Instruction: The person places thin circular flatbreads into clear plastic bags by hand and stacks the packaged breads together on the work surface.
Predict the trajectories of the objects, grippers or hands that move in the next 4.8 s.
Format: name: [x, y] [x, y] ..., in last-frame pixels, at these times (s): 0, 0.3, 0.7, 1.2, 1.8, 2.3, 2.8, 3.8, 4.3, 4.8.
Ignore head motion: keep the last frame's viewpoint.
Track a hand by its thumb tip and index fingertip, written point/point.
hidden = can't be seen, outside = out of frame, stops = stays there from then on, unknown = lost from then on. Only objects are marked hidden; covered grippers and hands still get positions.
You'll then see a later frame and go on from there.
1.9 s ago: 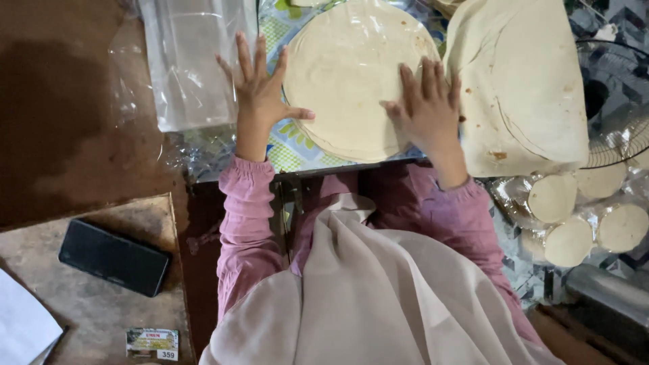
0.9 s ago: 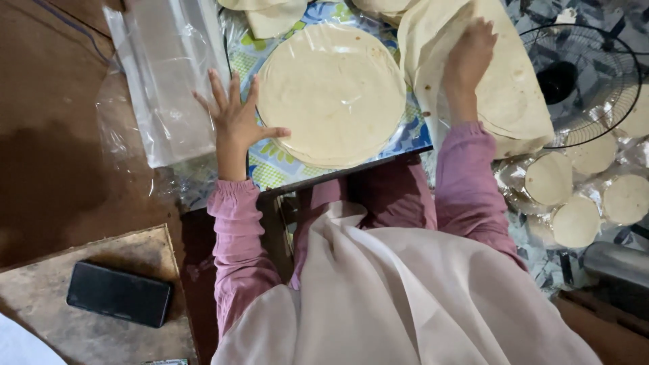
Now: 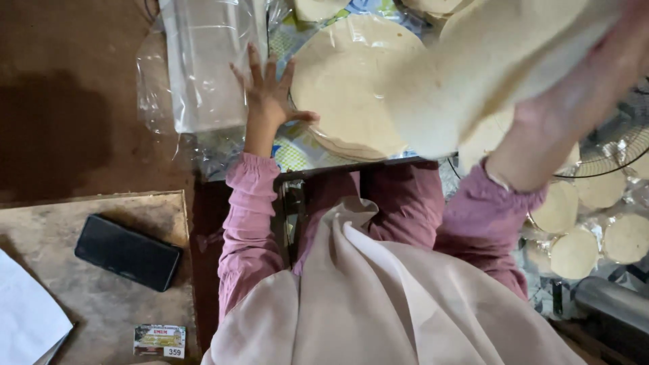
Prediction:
round flatbread with faint speckles: [487, 66] [360, 66] [374, 82] [366, 87] [363, 85] stops
clear plastic sheet: [174, 86] [174, 86] [174, 86] [174, 86] [174, 86] [180, 83] [343, 105] [361, 88] [358, 88] [356, 85]
left hand: [319, 122]/[291, 59] [319, 123]/[291, 63] [320, 123]/[293, 58] [317, 121]/[293, 59] [267, 74]/[245, 40] [221, 87]/[192, 62] [345, 124]/[343, 117] [325, 131]/[308, 97] [318, 129]/[303, 132] [309, 133]/[283, 114]
right hand: [604, 25]/outside [438, 61]/[423, 55] [413, 99]/[415, 87] [385, 111]/[423, 79] [403, 96]/[423, 79] [372, 112]/[371, 94] [396, 77]/[367, 76] [435, 96]/[451, 66] [422, 102]/[418, 89] [416, 102]/[412, 87]

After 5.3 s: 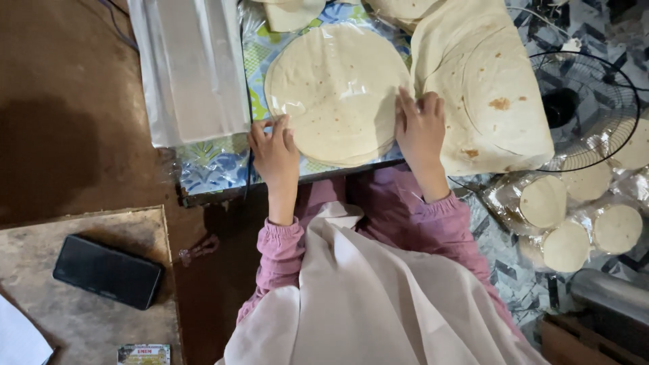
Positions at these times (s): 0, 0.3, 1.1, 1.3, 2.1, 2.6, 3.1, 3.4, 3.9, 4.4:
round flatbread with browned edge marks: [504, 89] [504, 89] [520, 99] [523, 103] [531, 104] [527, 100] [537, 94] [536, 91] [543, 92] [552, 91]
right hand: [402, 109]/[405, 84] [458, 95]/[480, 69] [472, 76]/[483, 67] [471, 83]/[475, 81] [470, 83]/[471, 84] [464, 83]/[467, 81] [471, 125]/[494, 102] [470, 126]/[492, 104] [477, 127]/[490, 111] [485, 128]/[494, 114]

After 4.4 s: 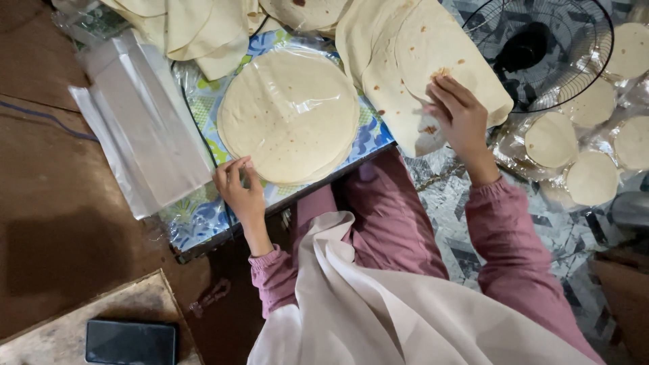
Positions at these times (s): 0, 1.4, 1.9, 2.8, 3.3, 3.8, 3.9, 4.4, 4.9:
round flatbread with browned edge marks: [449, 56] [549, 85] [283, 143] [279, 125] stops
clear plastic sheet: hidden hidden hidden hidden [160, 146] [234, 123] [230, 106] [224, 106] [213, 122]
left hand: [249, 164]/[249, 160] [249, 172]/[245, 166] [205, 149]/[236, 125] [191, 170]/[162, 159] [201, 163]/[166, 152] [264, 156]/[244, 134] [262, 151]/[243, 134] [250, 140]/[220, 114] [221, 150]/[210, 127]
right hand: [429, 101]/[432, 86] [602, 32]/outside [346, 85]/[332, 87] [311, 134]/[305, 98] [307, 137]/[302, 103] [245, 125]/[249, 106] [242, 120]/[252, 92] [232, 101]/[245, 117] [233, 114]/[230, 116]

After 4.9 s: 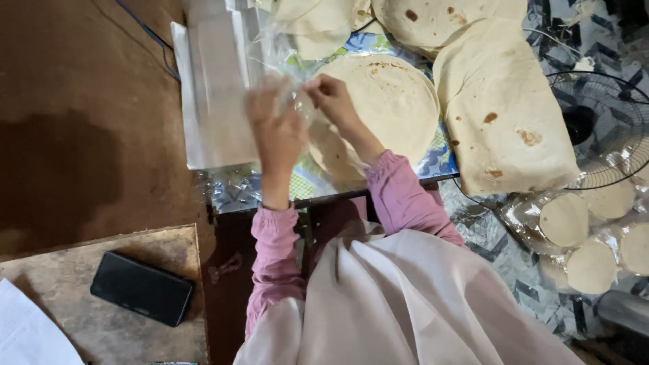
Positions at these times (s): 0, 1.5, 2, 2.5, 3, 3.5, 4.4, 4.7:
clear plastic sheet: [294, 86] [351, 144] [369, 117] [365, 112] [370, 100] stops
clear plastic sheet: [262, 61] [217, 96] [191, 99] stops
large folded flatbread sheet with brown spots: [507, 112] [507, 112] [507, 112] [507, 112] [507, 112] [507, 112] [522, 117] [524, 117]
left hand: [295, 115]/[298, 89] [247, 107]/[258, 91] [314, 117]/[285, 86] [304, 132]/[288, 114] [329, 122]/[314, 97] [377, 141]/[336, 88] stops
right hand: [309, 87]/[305, 88] [379, 111]/[388, 104] [424, 95]/[434, 82] [425, 95]/[437, 71] [415, 96]/[419, 75] [402, 111]/[418, 69] [527, 117]/[530, 114] [520, 83]/[542, 71]

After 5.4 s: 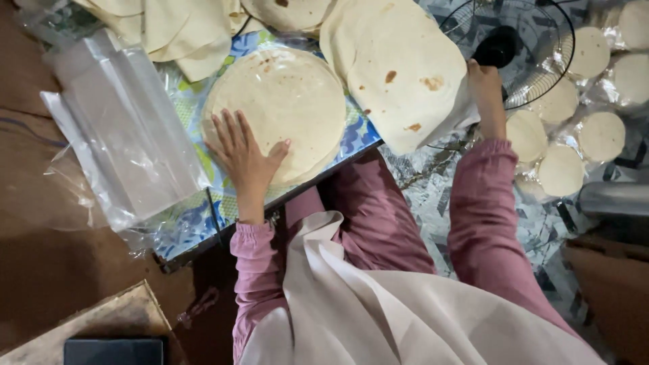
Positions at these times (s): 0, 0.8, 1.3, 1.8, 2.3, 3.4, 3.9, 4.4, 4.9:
large folded flatbread sheet with brown spots: [411, 79] [412, 75] [424, 129] [560, 190] [400, 67] [380, 65] stops
round flatbread with dark speckles: hidden hidden hidden [366, 209] [319, 232] [283, 115] [265, 121] stops
left hand: [289, 143]/[236, 109] [302, 135]/[277, 106] [408, 143]/[406, 143] [285, 195]/[311, 179] [339, 234]/[337, 232] [236, 134]/[233, 113] [247, 148]/[222, 127] [304, 171]/[238, 127] [222, 162]/[193, 143]
right hand: [473, 59]/[472, 70] [463, 69]/[469, 71] [441, 122]/[432, 122] [429, 105]/[413, 106] [389, 75]/[378, 78] [332, 87]/[327, 61] [312, 111]/[310, 80] [308, 164]/[291, 96] [347, 95]/[355, 54]

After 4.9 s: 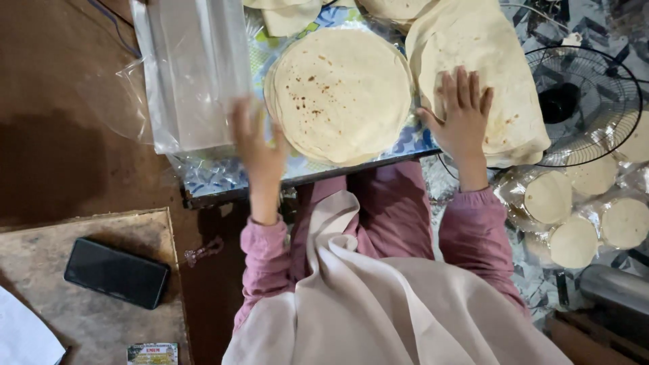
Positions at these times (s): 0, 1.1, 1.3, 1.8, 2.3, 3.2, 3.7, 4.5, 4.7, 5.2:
clear plastic sheet: [152, 99] [364, 143] [352, 182] [341, 99] [336, 92] [340, 98] [347, 97] stops
round flatbread with an orange spot: [489, 91] [489, 91] [489, 91] [489, 91] [489, 91] [489, 91] [489, 91] [489, 91] [489, 91] [608, 88]
left hand: [279, 128]/[260, 99] [344, 154]/[320, 114] [338, 153]/[326, 133] [291, 94]/[287, 114] [294, 123]/[270, 112] [345, 163]/[307, 108] [334, 151]/[306, 110] [337, 150]/[310, 118] stops
right hand: [418, 107]/[441, 72] [413, 97]/[362, 98] [391, 156]/[358, 112] [389, 53]/[401, 25] [395, 101]/[414, 53] [379, 164]/[403, 99] [400, 154]/[406, 120] [410, 125]/[423, 112] [433, 106]/[460, 77] [612, 122]/[628, 80]

